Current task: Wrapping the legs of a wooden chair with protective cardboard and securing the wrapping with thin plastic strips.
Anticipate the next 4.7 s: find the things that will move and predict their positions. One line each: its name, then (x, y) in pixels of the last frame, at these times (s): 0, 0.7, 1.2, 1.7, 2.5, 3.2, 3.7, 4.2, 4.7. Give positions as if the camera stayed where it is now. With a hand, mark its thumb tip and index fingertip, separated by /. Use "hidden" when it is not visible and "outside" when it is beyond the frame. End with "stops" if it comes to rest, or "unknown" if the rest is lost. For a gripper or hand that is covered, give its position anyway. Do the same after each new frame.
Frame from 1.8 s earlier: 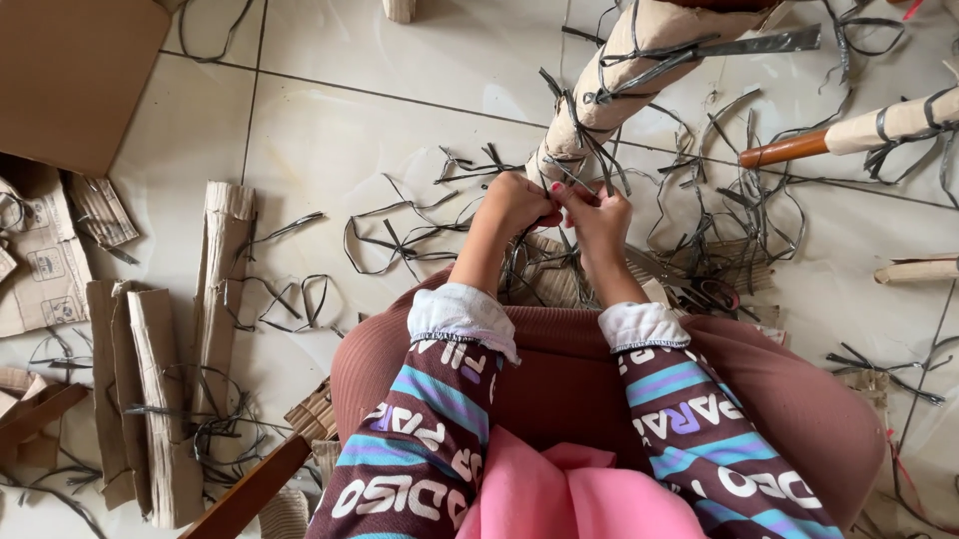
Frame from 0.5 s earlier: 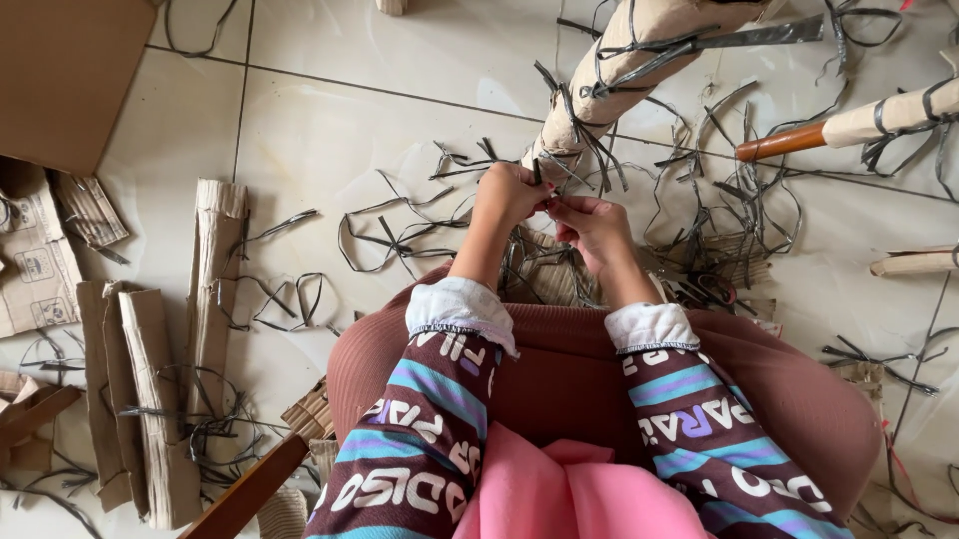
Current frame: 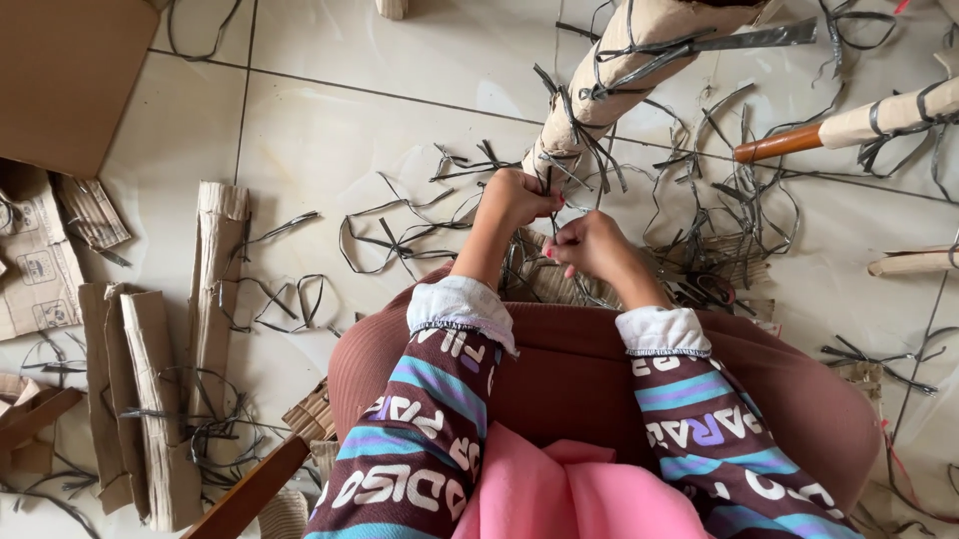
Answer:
dark grey plastic strip: (551, 192) (549, 181) (549, 193) (547, 193) (541, 183) stops
left hand: (561, 203)/(556, 202) (563, 209)/(558, 205) (540, 177)/(551, 200) (533, 214)/(542, 228) (497, 128)/(512, 134) (543, 180)/(522, 177) (538, 183)/(533, 187) stops
right hand: (548, 255)/(550, 257) (607, 197)/(612, 191) (552, 228)/(553, 237) (552, 225)/(544, 228) (572, 221)/(554, 219) (537, 211)/(526, 220) (530, 212)/(546, 198) (520, 225)/(518, 238) (547, 205)/(545, 198)

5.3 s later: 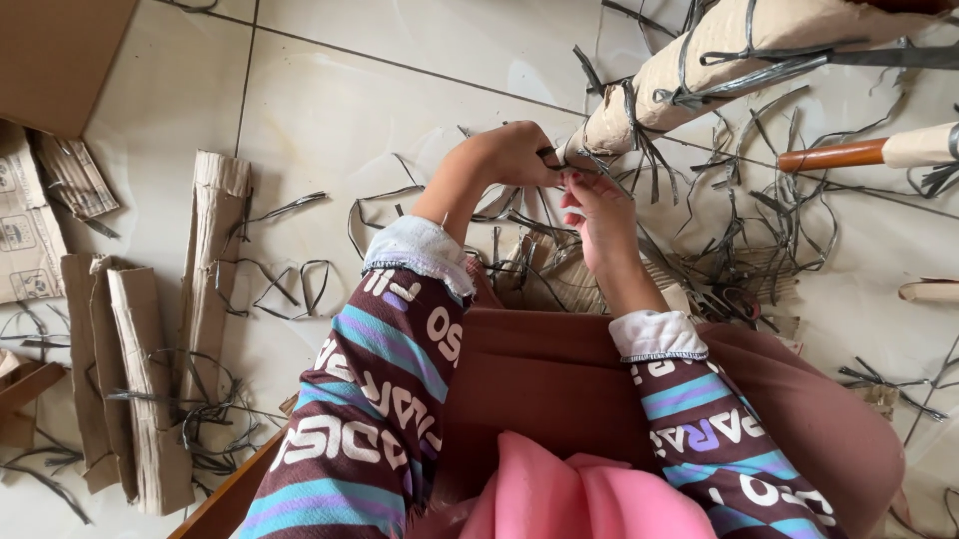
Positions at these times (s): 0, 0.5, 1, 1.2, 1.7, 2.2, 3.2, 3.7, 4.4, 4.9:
left hand: (556, 180)/(543, 181) (548, 197)/(543, 190) (546, 194)/(544, 188) (551, 209)/(541, 200) (542, 191)/(542, 194) (543, 155)/(555, 166) (557, 110)/(557, 126) (558, 161)/(559, 153) (556, 166)/(552, 158) (551, 175)/(560, 160)
right hand: (566, 180)/(566, 180) (555, 183)/(558, 176) (555, 180)/(553, 174) (554, 173)/(555, 173) (554, 188)/(553, 176) (554, 180)/(545, 188) (563, 206)/(554, 201) (562, 200)/(552, 197) (572, 184)/(561, 187) (557, 166)/(555, 181)

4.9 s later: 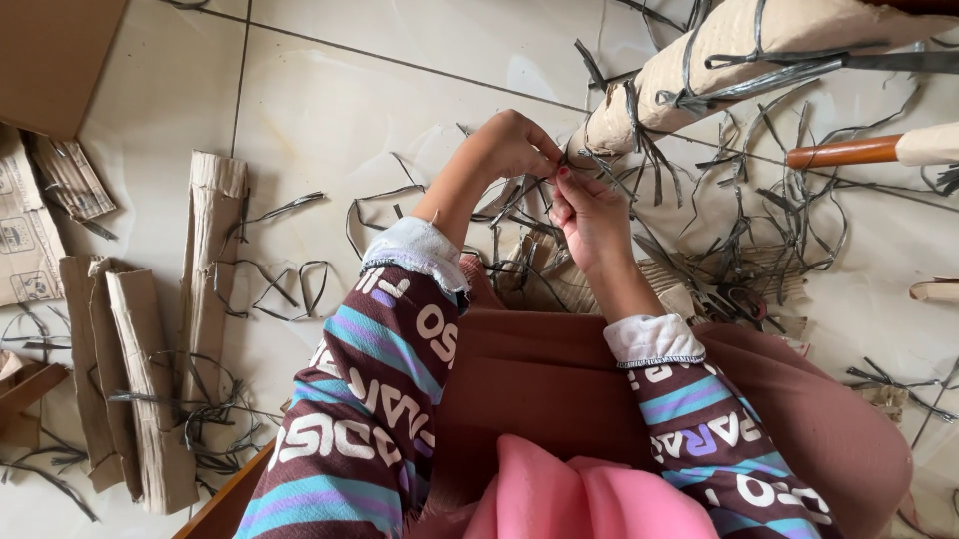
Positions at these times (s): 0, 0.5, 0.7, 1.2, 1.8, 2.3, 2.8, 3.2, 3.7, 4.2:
dark grey plastic strip: (566, 165) (568, 161) (567, 159) (564, 162) (568, 167) (569, 166) (565, 168) (562, 177) (596, 204) (583, 156)
left hand: (552, 172)/(561, 157) (559, 163)/(556, 151) (558, 164)/(558, 154) (542, 163)/(541, 155) (553, 167)/(567, 160) (548, 171)/(564, 167) (561, 168)/(554, 149) (563, 140)/(560, 126) (578, 203)/(584, 179) (620, 337)/(597, 303)
right hand: (558, 163)/(556, 179) (549, 169)/(554, 174) (555, 167)/(559, 170) (560, 163)/(575, 173) (563, 174)/(587, 185) (567, 173)/(581, 186) (553, 191)/(535, 200) (557, 229)/(542, 237) (615, 258)/(614, 251) (548, 158)/(592, 128)

